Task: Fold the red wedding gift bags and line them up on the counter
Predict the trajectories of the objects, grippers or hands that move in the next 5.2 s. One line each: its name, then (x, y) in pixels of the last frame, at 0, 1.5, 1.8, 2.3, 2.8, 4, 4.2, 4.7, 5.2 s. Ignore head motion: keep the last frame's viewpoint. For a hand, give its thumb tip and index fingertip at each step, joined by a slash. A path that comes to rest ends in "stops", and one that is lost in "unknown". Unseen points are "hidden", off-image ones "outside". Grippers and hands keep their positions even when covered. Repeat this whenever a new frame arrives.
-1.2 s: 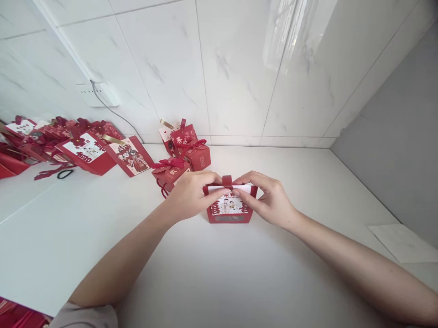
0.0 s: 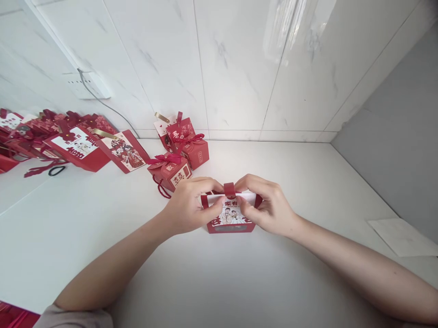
left hand: (220, 198)/(224, 198) (231, 197)/(228, 192) (233, 199)/(227, 200) (232, 201)/(224, 183) (232, 199)/(225, 188) (230, 198)/(227, 190) (227, 194)/(226, 192) (237, 196)/(233, 191) (235, 198)/(233, 195)
right hand: (240, 199)/(236, 201) (241, 195)/(231, 191) (241, 192)/(225, 179) (239, 195)/(230, 191) (236, 196)/(234, 187) (239, 191)/(238, 187) (239, 190)/(239, 185) (245, 190)/(231, 182) (243, 187)/(235, 180)

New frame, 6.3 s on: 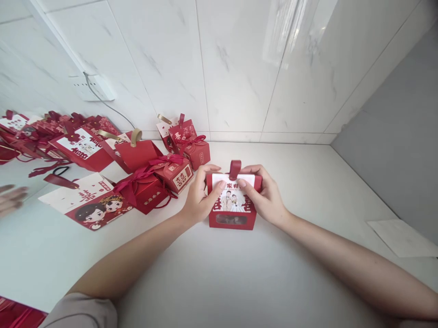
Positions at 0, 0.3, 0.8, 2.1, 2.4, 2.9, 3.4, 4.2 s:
red wedding gift bag with window, white card and loop handle: (233, 200) (225, 177) (224, 174) (224, 169) stops
left hand: (222, 185)/(219, 173) (212, 178)/(212, 168) (210, 180)/(214, 166) (209, 174)/(215, 165) stops
right hand: (240, 184)/(241, 175) (236, 183)/(234, 168) (237, 183)/(230, 168) (237, 189)/(232, 166) stops

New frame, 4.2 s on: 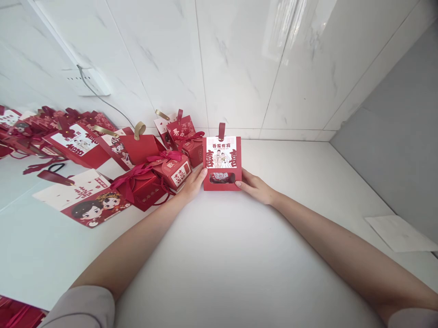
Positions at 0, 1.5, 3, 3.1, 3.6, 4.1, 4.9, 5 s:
red wedding gift bag with window, white card and loop handle: (222, 164) (222, 165) (223, 169) (222, 169) (223, 165) (224, 168) (228, 176) (228, 176)
left hand: (207, 168)/(214, 163) (206, 168)/(213, 162) (214, 183)/(223, 166) (213, 181)/(224, 167) (204, 170)/(210, 160) (205, 171)/(208, 159) (214, 176)/(216, 154) (213, 176)/(216, 154)
right hand: (237, 182)/(232, 162) (237, 182)/(231, 164) (237, 194)/(224, 186) (236, 195)/(224, 185) (232, 195)/(233, 171) (234, 186)/(243, 156) (243, 171)/(239, 153) (243, 171)/(239, 153)

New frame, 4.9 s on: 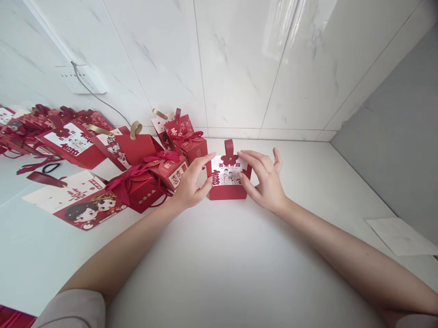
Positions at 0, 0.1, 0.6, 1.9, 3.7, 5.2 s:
red wedding gift bag with window, white card and loop handle: (227, 178) (227, 178) (229, 175) (225, 166) (221, 170) (221, 170)
left hand: (212, 178)/(214, 155) (212, 178)/(214, 155) (215, 182)/(204, 155) (199, 173)/(214, 164) unknown
right hand: (242, 173)/(238, 154) (242, 173)/(238, 155) (238, 182)/(242, 153) (240, 180)/(248, 154) (239, 189)/(227, 181) (239, 192)/(227, 183)

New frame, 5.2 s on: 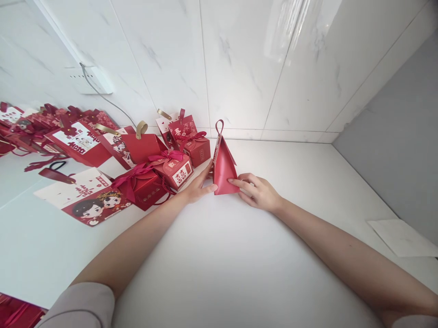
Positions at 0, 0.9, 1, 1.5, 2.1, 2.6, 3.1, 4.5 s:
right hand: (241, 191)/(230, 181) (241, 191)/(230, 181) (241, 191)/(230, 181) (241, 191)/(230, 181) (241, 191)/(230, 181) (241, 191)/(230, 181) (241, 191)/(230, 180) (238, 185)/(236, 167)

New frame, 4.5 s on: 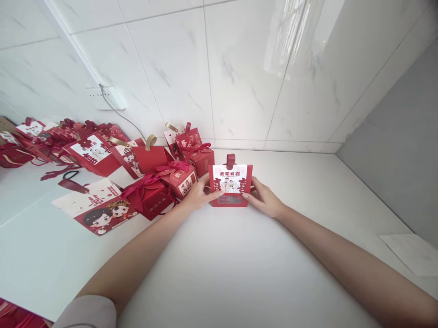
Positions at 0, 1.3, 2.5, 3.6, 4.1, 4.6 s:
red wedding gift bag with window, white card and loop handle: (230, 185) (231, 177) (224, 190) (223, 187) (224, 187) (222, 173)
left hand: (221, 193)/(219, 177) (215, 190)/(212, 180) (205, 178)/(212, 172) (220, 203)/(217, 177) (215, 211)/(215, 179) (214, 200)/(210, 172)
right hand: (243, 195)/(240, 177) (254, 182)/(254, 168) (241, 194)/(238, 174) (229, 192)/(223, 183) (232, 210)/(228, 180) (239, 188)/(242, 168)

